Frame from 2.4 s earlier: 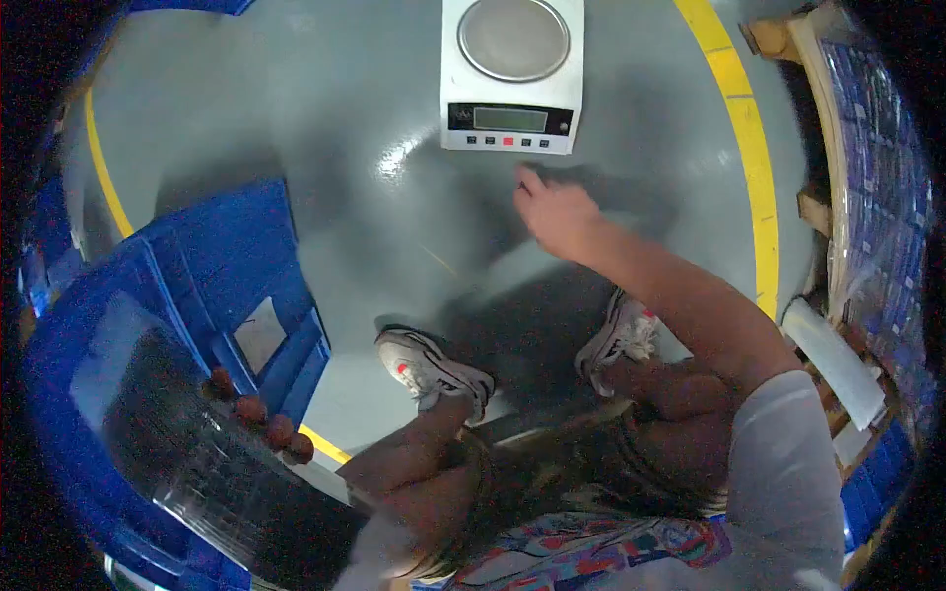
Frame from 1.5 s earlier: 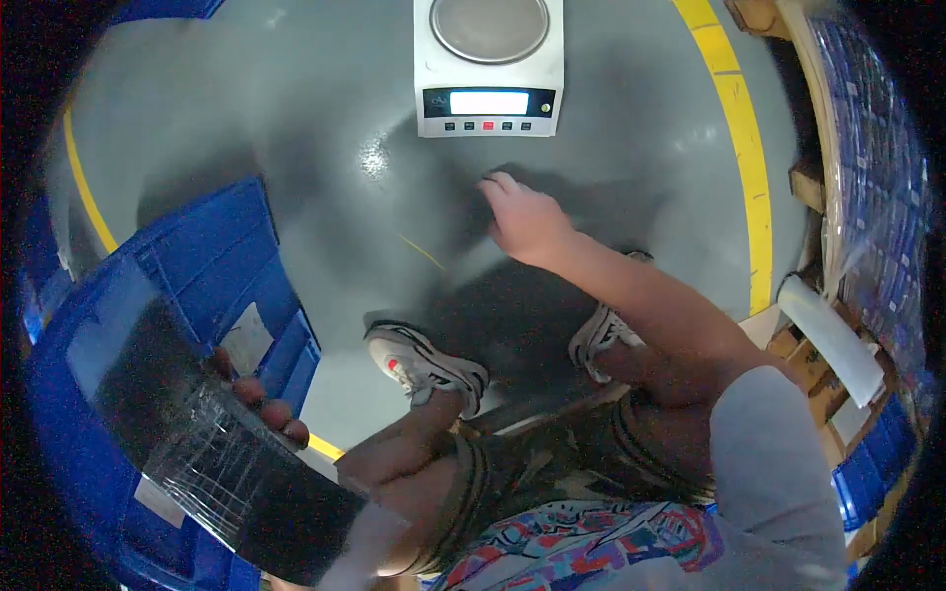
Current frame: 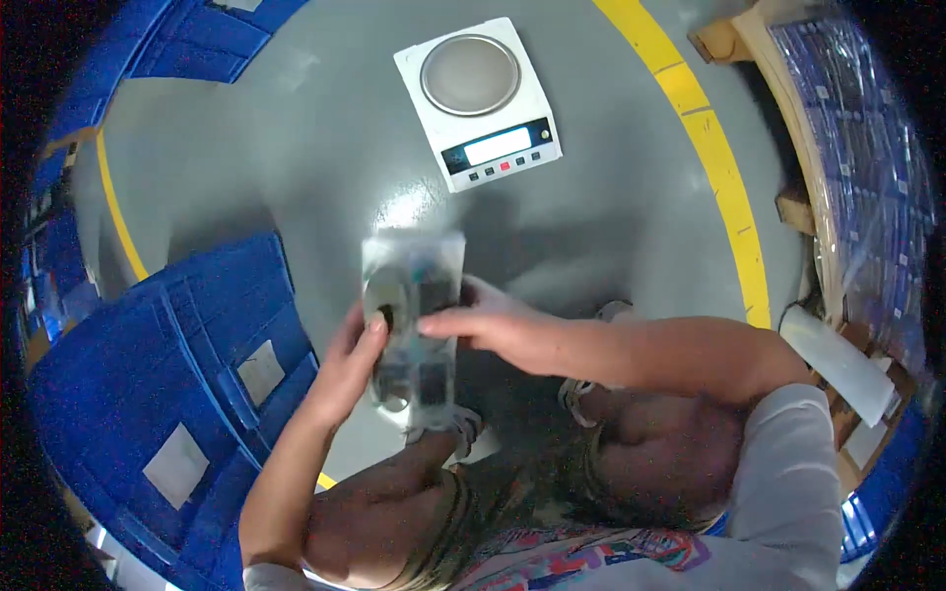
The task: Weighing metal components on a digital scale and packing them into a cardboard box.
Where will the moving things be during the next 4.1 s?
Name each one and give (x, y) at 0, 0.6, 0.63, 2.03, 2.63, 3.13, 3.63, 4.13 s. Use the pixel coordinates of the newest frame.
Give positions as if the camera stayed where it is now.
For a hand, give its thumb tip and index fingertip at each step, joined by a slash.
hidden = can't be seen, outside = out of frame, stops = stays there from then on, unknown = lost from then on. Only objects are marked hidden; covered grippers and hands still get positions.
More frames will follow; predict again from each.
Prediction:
plastic-wrapped stack of oval metal parts: (414, 325) (457, 56) (449, 56) (470, 72) stops
left hand: (377, 318)/(371, 297) (305, 514)/(307, 424) (311, 536)/(307, 442) (402, 486)/(390, 408) (395, 483)/(381, 407) (399, 483)/(389, 407) stops
right hand: (423, 323)/(415, 296) (482, 26)/(474, 50) (477, 20)/(470, 50) (528, 271)/(523, 264) (528, 282)/(525, 277) (522, 270)/(513, 258) (513, 239)/(503, 225) (515, 240)/(509, 228)

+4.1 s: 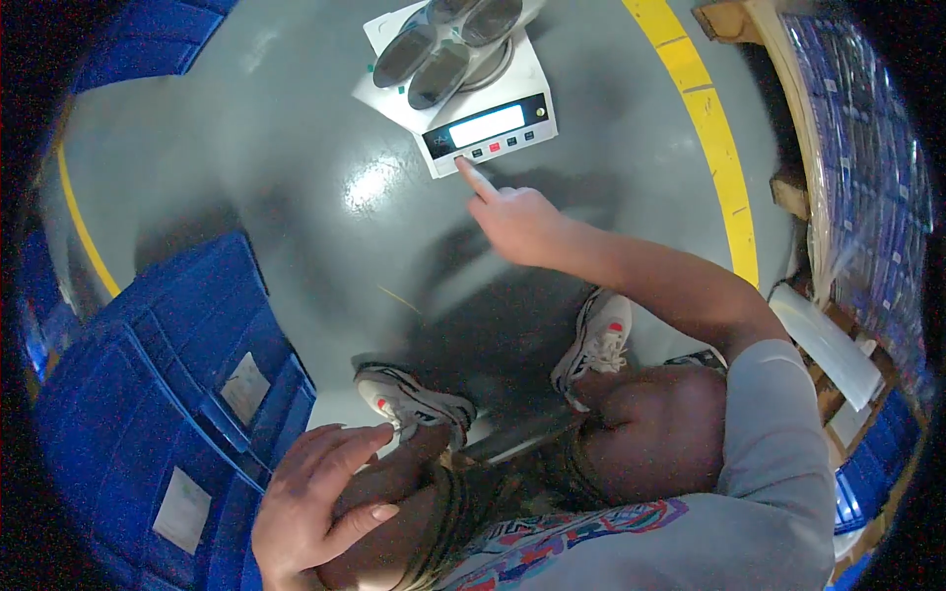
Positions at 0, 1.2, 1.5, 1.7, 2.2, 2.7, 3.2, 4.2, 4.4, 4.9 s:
right hand: (500, 225)/(493, 213) (509, 248)/(504, 236) (510, 245)/(504, 231) (511, 244)/(504, 229) (511, 233)/(504, 217) (504, 214)/(498, 197) (511, 216)/(507, 204) (496, 222)/(486, 205) stops

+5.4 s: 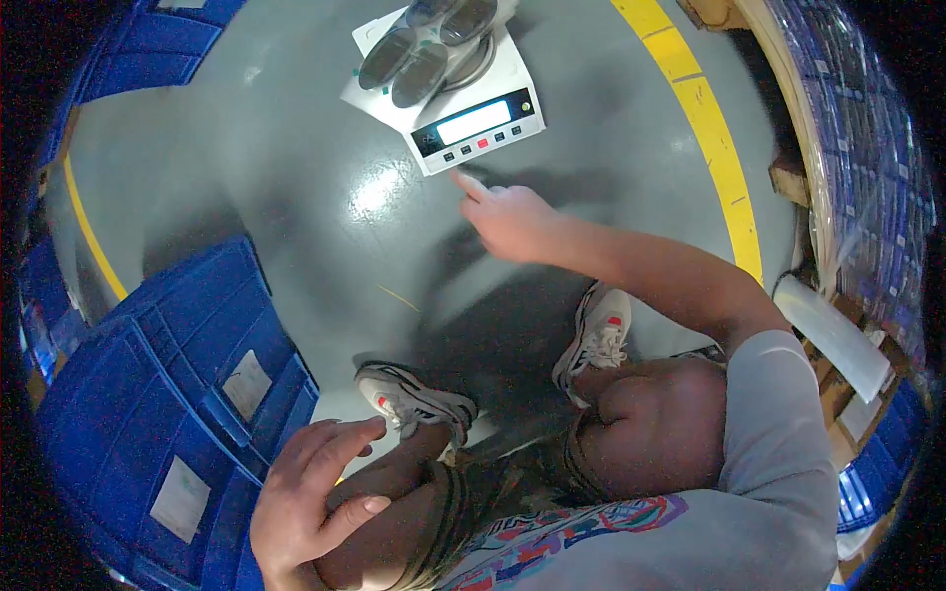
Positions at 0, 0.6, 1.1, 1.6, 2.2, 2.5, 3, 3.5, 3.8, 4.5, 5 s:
right hand: (489, 229)/(480, 211) (472, 232)/(463, 218) (479, 226)/(472, 209) (482, 222)/(476, 204) (487, 220)/(481, 201) (483, 217)/(474, 198) (480, 232)/(469, 205) (497, 222)/(492, 206) (521, 204)/(520, 189) (521, 194)/(523, 183) (524, 196)/(526, 187)

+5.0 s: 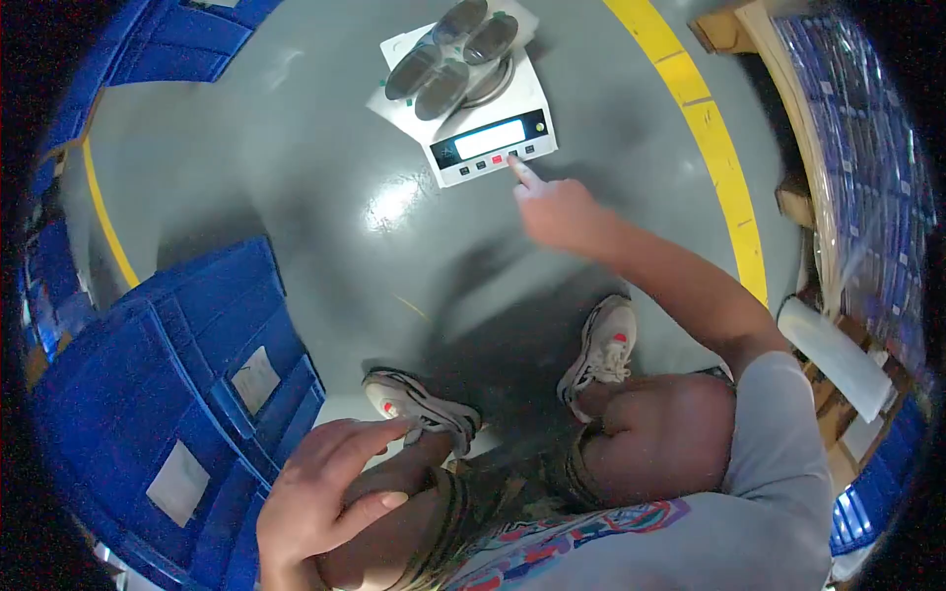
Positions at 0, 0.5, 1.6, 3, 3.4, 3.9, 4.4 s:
left hand: (400, 500)/(391, 428) (407, 504)/(396, 434) (408, 524)/(390, 456) (399, 527)/(379, 459) (400, 527)/(379, 461) (398, 525)/(378, 459) (405, 527)/(386, 464)
right hand: (535, 213)/(537, 204) (538, 220)/(537, 209) (532, 210)/(530, 196) (502, 224)/(496, 209) stops

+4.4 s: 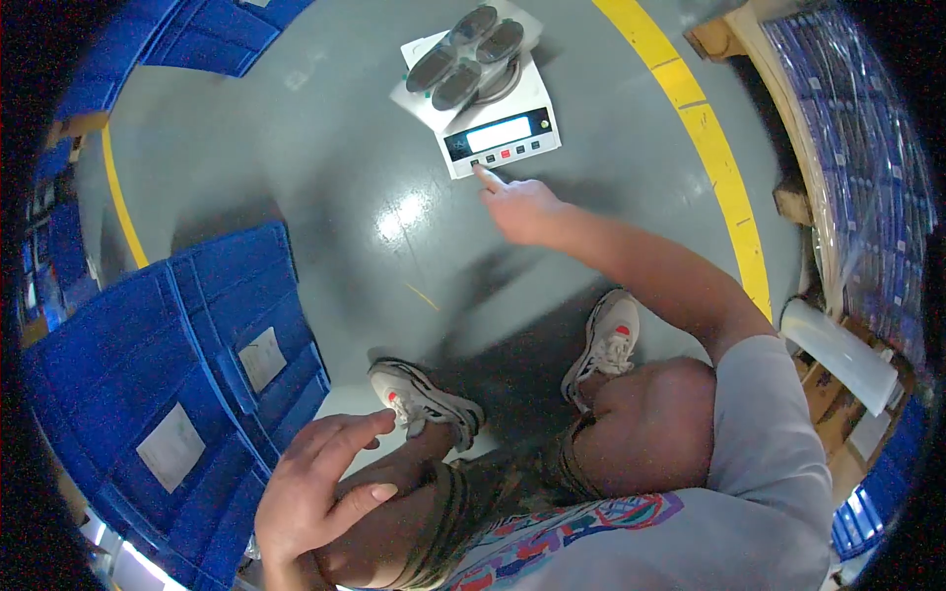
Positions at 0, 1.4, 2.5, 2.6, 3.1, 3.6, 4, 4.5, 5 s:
left hand: (398, 492)/(383, 422) (394, 475)/(373, 405) (396, 431)/(387, 369) (400, 441)/(390, 381) unknown
right hand: (507, 215)/(502, 202) (509, 222)/(506, 204) (548, 228)/(541, 213) (542, 219)/(536, 206) (527, 195)/(523, 184) (527, 197)/(523, 187) (527, 194)/(522, 186) (526, 195)/(521, 186) (519, 196)/(516, 181)

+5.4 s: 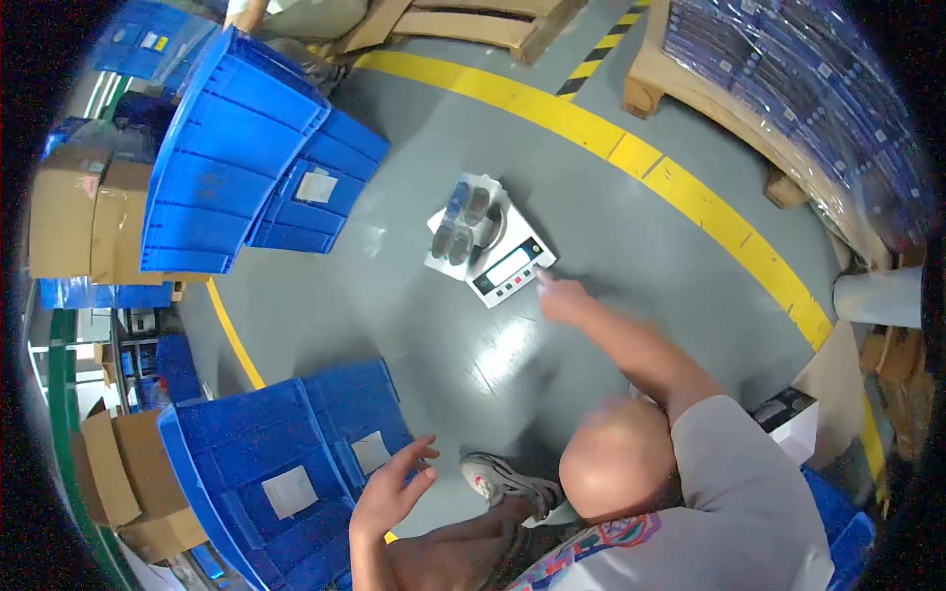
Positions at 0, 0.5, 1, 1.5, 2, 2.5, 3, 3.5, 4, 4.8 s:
plastic-wrapped stack of oval metal parts: (461, 225) (461, 225) (467, 216) (474, 221) (457, 240) (351, 480) (339, 530) (334, 531) (339, 534) (328, 514)
left hand: (437, 473)/(428, 439) (450, 457)/(442, 427) (440, 238)/(426, 231) (466, 221)/(459, 230) (469, 258)/(449, 257) (323, 520)/(343, 483) (326, 531)/(344, 492) (332, 527)/(345, 497) (333, 525)/(347, 500) (298, 527)/(336, 483)
right hand: (550, 299)/(549, 294) (562, 291)/(561, 281) (542, 227)/(545, 208) (514, 216)/(518, 212) (478, 244)/(470, 235) (516, 266)/(503, 255) (553, 314)/(548, 307) (555, 311)/(548, 301) (563, 303)/(560, 293) (564, 304)/(554, 287)

